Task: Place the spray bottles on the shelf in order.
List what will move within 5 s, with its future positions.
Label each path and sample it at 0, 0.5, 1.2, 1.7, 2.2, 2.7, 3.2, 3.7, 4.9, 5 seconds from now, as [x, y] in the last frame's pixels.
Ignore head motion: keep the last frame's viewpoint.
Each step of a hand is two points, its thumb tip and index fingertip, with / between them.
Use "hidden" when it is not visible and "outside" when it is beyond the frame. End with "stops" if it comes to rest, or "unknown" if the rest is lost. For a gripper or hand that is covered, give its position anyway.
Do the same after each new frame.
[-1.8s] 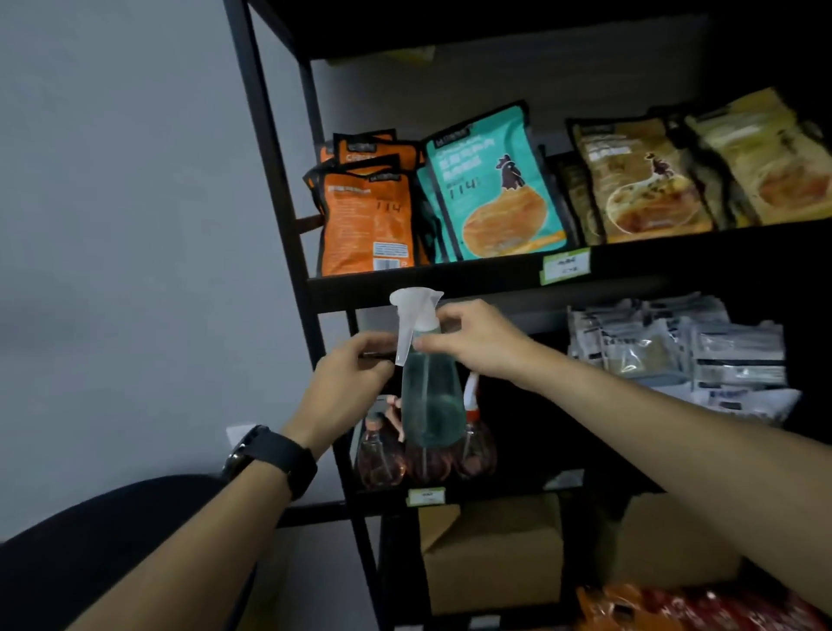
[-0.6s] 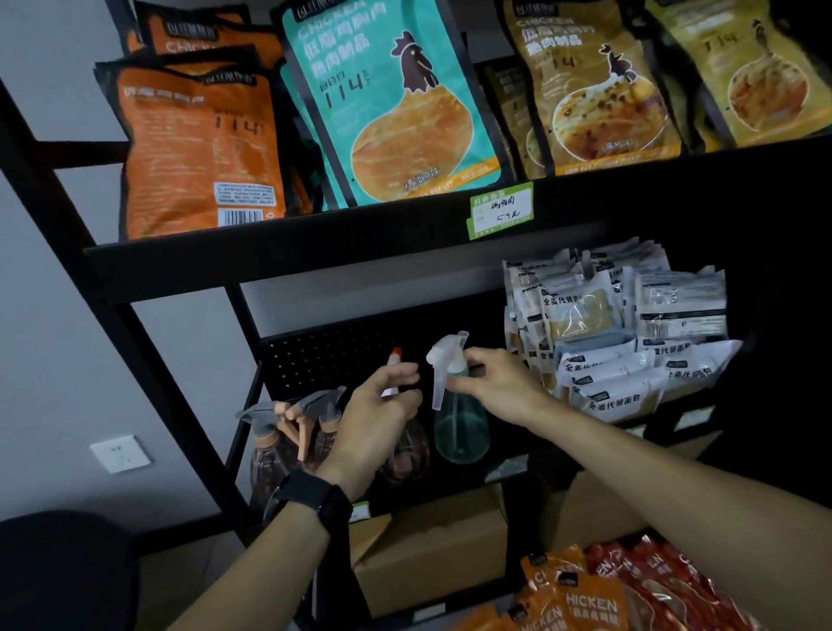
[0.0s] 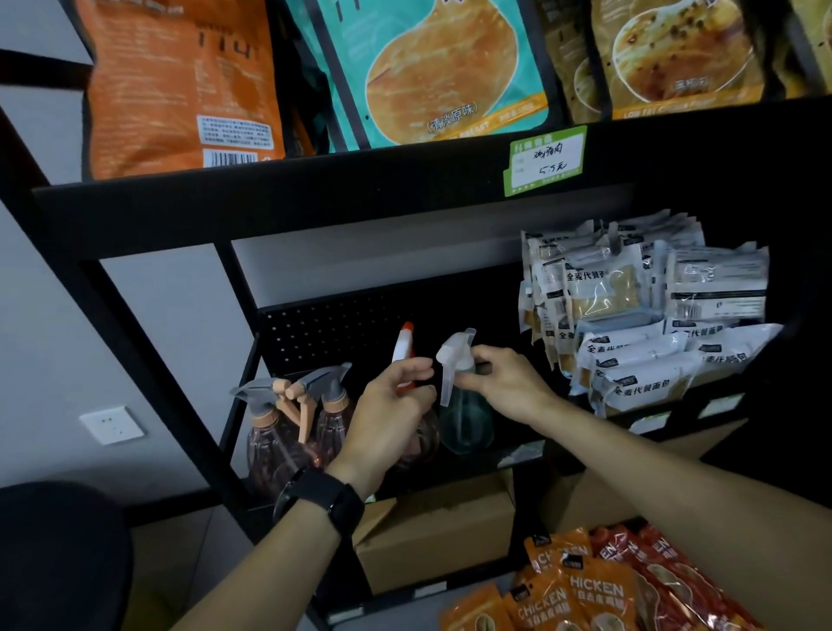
teal spray bottle with white trigger: [464, 406] [461, 410] [428, 418] stops
pink spray bottle with peach trigger: [273, 446] [273, 446] [272, 452] [272, 457] [270, 458] [260, 462] [249, 463] [235, 470] [188, 505] [195, 507]
pink spray bottle with peach trigger: [335, 423] [335, 423] [335, 423] [339, 437] [338, 442] [335, 440] [324, 439] [328, 441] [335, 445] [335, 445]
left hand: [431, 385]/[432, 359] [425, 385]/[428, 358] [265, 385]/[265, 362] [265, 396]/[270, 354] [286, 390]/[280, 391] [259, 397]/[264, 389] [254, 403]/[262, 386] [245, 405]/[259, 374] [255, 376]/[264, 337] [280, 372]/[287, 339]
right hand: [449, 375]/[452, 366] [452, 379]/[455, 365] [403, 318]/[393, 299] [291, 367]/[302, 351] [263, 386]/[300, 365] [284, 395]/[298, 377] [280, 407]/[281, 377] [279, 410]/[298, 353] [342, 393]/[330, 331] [370, 381]/[360, 333]

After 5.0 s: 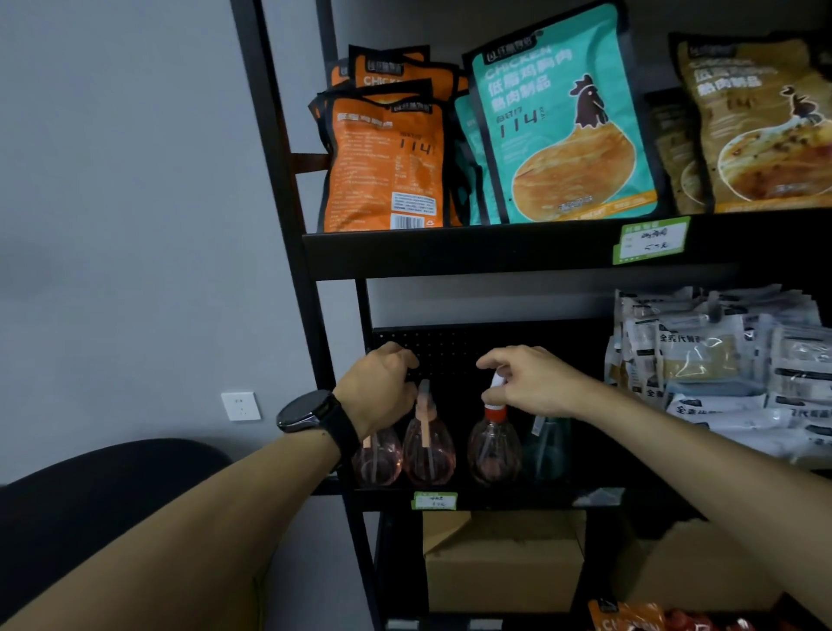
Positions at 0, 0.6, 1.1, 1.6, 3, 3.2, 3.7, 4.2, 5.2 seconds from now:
teal spray bottle with white trigger: [546, 442] [566, 430] [568, 428] [566, 429] [564, 431] [562, 432] [554, 438] [542, 437] [539, 437]
pink spray bottle with peach trigger: [376, 451] [430, 442] [430, 442] [430, 442] [430, 442] [430, 442] [430, 442] [430, 442] [386, 435]
left hand: [410, 378]/[415, 354] [521, 383]/[501, 358] [506, 385]/[494, 371] [489, 389]/[500, 386] [504, 401]/[483, 397] [514, 391]/[487, 376] [436, 373]/[420, 387] [426, 391]/[427, 392] [385, 360]/[379, 366]
right hand: [481, 396]/[473, 358] [539, 368]/[556, 373] [532, 386]/[558, 380] [532, 386]/[558, 380] [535, 386]/[560, 382] [532, 380]/[550, 375] [538, 375]/[546, 387] [537, 385]/[539, 391] [524, 352]/[538, 356]

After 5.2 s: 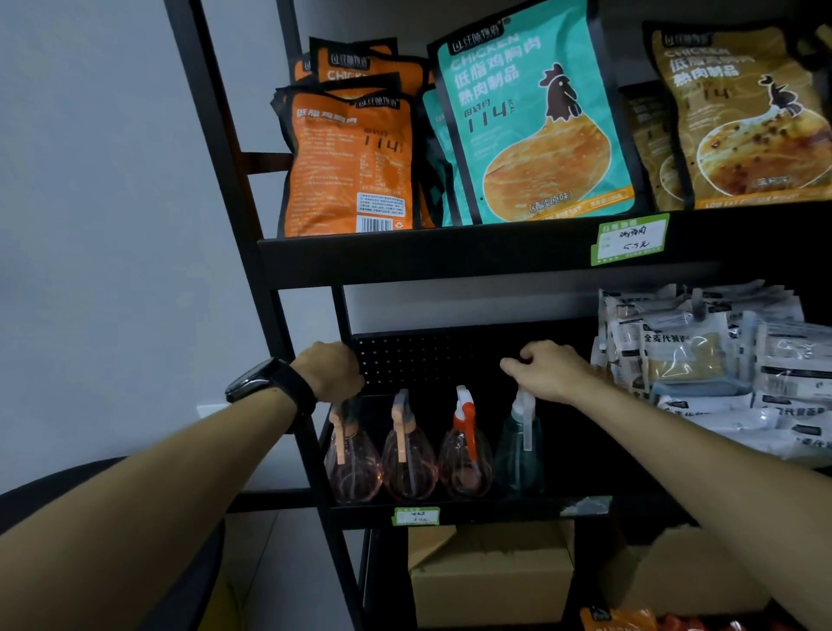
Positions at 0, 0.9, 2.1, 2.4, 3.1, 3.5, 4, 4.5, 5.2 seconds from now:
left hand: [357, 371]/[352, 376] [354, 415]/[340, 408] [344, 382]/[344, 364] [349, 356]/[344, 334] outside/[10, 424] outside outside outside outside
right hand: [503, 359]/[519, 361] [455, 402]/[461, 411] [515, 365]/[532, 372] [445, 354]/[464, 327] [50, 463]/[94, 422] outside outside outside outside

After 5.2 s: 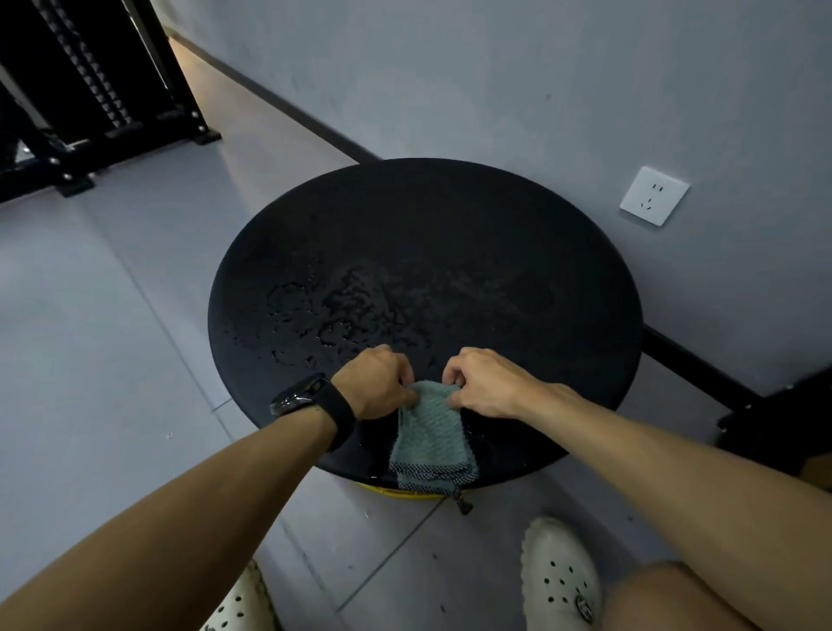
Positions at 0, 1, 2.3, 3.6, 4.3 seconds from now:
folded green cloth: [432, 436] [742, 71] hidden hidden hidden
left hand: [418, 394]/[408, 385] [567, 4]/[589, 5] unknown
right hand: [446, 400]/[444, 385] [736, 23]/[680, 19] unknown

